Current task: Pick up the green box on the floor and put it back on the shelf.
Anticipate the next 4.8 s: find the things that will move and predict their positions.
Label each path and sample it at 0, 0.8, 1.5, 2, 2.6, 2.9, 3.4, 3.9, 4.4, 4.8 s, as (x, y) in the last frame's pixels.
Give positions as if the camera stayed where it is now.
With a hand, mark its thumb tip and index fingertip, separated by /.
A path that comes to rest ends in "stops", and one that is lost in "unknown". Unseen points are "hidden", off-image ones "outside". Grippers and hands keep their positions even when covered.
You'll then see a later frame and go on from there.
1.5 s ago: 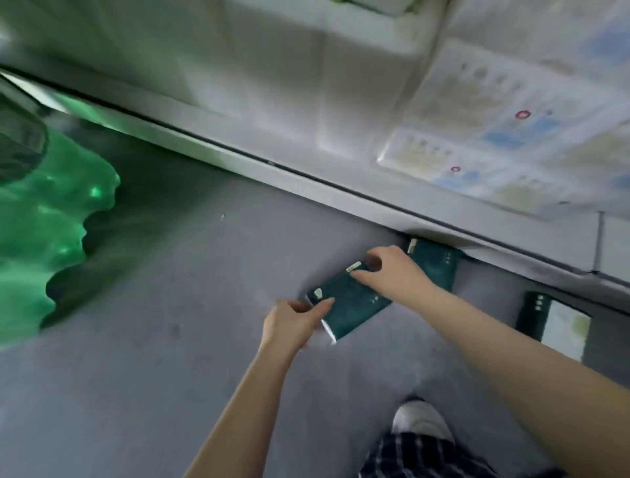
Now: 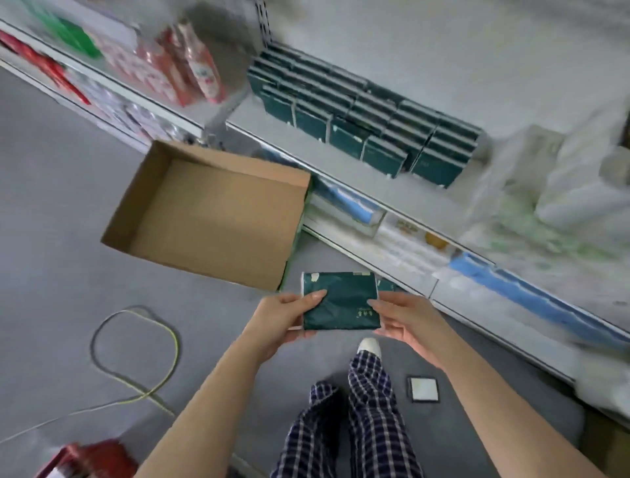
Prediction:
dark green tissue pack: (340, 301) (277, 189) outside outside outside outside outside outside outside hidden
left hand: (324, 301)/(321, 310) (220, 201)/(248, 205) outside outside outside outside outside outside outside outside
right hand: (371, 308)/(363, 302) (340, 156)/(336, 162) outside outside outside outside outside outside outside outside

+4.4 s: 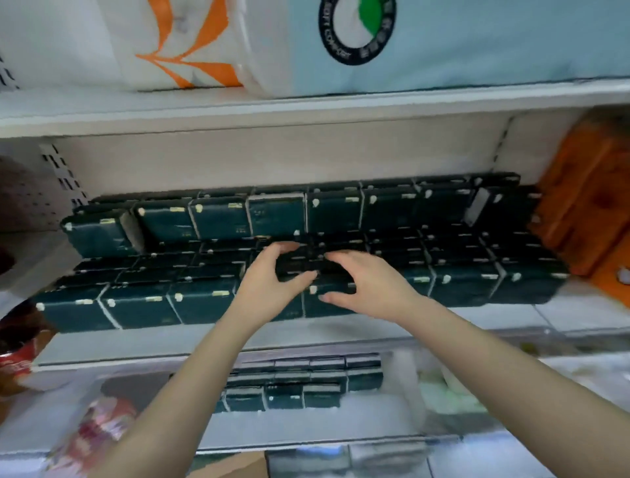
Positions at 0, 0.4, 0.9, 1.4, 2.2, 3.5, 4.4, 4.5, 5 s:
dark green tissue pack: hidden outside outside outside outside outside outside outside (273, 392)
left hand: (313, 271)/(300, 243) (448, 365)/(434, 332) outside outside outside outside outside outside/(519, 472) (232, 407)/(229, 391)
right hand: (320, 294)/(325, 250) (505, 380)/(506, 340) outside outside outside outside outside outside (297, 381)/(301, 355)

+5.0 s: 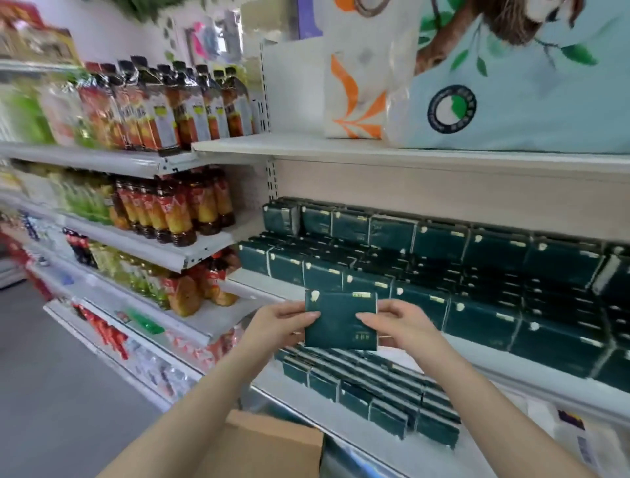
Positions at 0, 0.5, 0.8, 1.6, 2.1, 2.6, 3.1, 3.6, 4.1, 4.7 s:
dark green tissue pack: (341, 319) (305, 234) (308, 227) (309, 223) (311, 224) (309, 223) (303, 219) (303, 219) (303, 219) hidden
left hand: (316, 316)/(317, 311) (290, 228)/(288, 227) (296, 225)/(294, 220) (298, 224)/(293, 222) (300, 226)/(295, 223) (296, 224)/(292, 225) (295, 231)/(289, 222) (313, 262)/(312, 232) (385, 303)/(390, 265) outside/(628, 470)
right hand: (357, 314)/(365, 307) (314, 231)/(325, 231) (317, 227)/(323, 229) (318, 225)/(325, 229) (321, 227)/(333, 229) (321, 225)/(333, 232) (318, 234)/(334, 225) (324, 269)/(345, 241) (398, 314)/(430, 285) outside

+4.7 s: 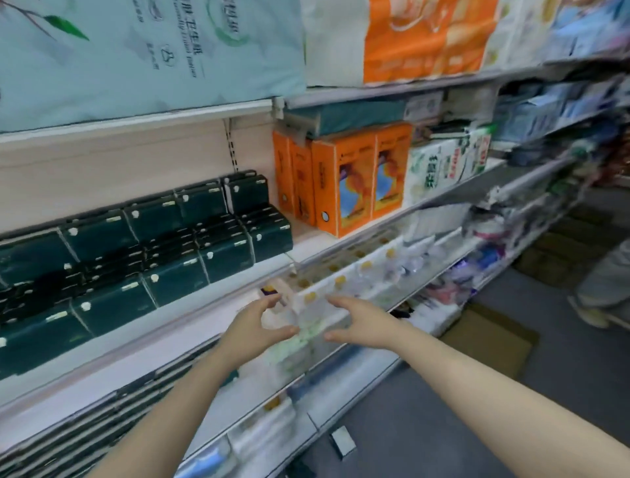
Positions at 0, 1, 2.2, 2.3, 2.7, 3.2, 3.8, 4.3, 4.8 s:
dark green tissue pack: (343, 442) (343, 442) (342, 445) (342, 446) (353, 466) (357, 408) (307, 376) (168, 388) outside
left hand: (299, 328)/(284, 294) (339, 426)/(330, 417) (340, 443)/(339, 449) (339, 442)/(338, 448) (344, 452)/(345, 464) (344, 396)/(328, 401) (296, 387)/(293, 390) (131, 402)/(131, 395) outside
right hand: (320, 333)/(325, 294) (379, 421)/(390, 420) (347, 442)/(348, 441) (347, 448)/(350, 435) (357, 470)/(357, 456) (360, 414)/(363, 408) (326, 368)/(327, 366) (188, 371)/(195, 365) outside

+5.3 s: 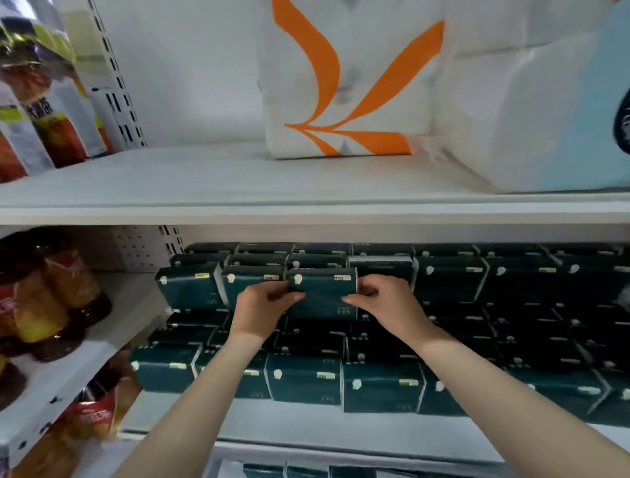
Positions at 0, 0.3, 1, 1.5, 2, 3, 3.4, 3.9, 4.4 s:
dark green tissue pack: (323, 294) (320, 290) (309, 278) stops
left hand: (300, 293)/(291, 285) (294, 291)/(285, 298) (287, 299)/(275, 307) (369, 328)/(356, 325) outside outside outside outside outside
right hand: (343, 297)/(349, 295) (341, 296)/(351, 287) (343, 303)/(360, 281) (426, 340)/(439, 313) outside outside outside outside outside

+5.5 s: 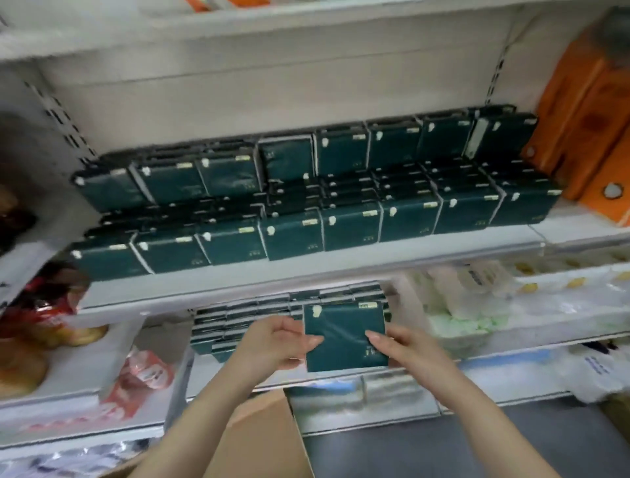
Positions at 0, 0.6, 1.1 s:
dark green tissue pack: (345, 336) (287, 180) (286, 167)
left hand: (318, 342)/(304, 335) (262, 181)/(255, 179) (265, 165)/(252, 174)
right hand: (370, 333)/(364, 343) (301, 178)/(310, 170) (302, 170)/(307, 165)

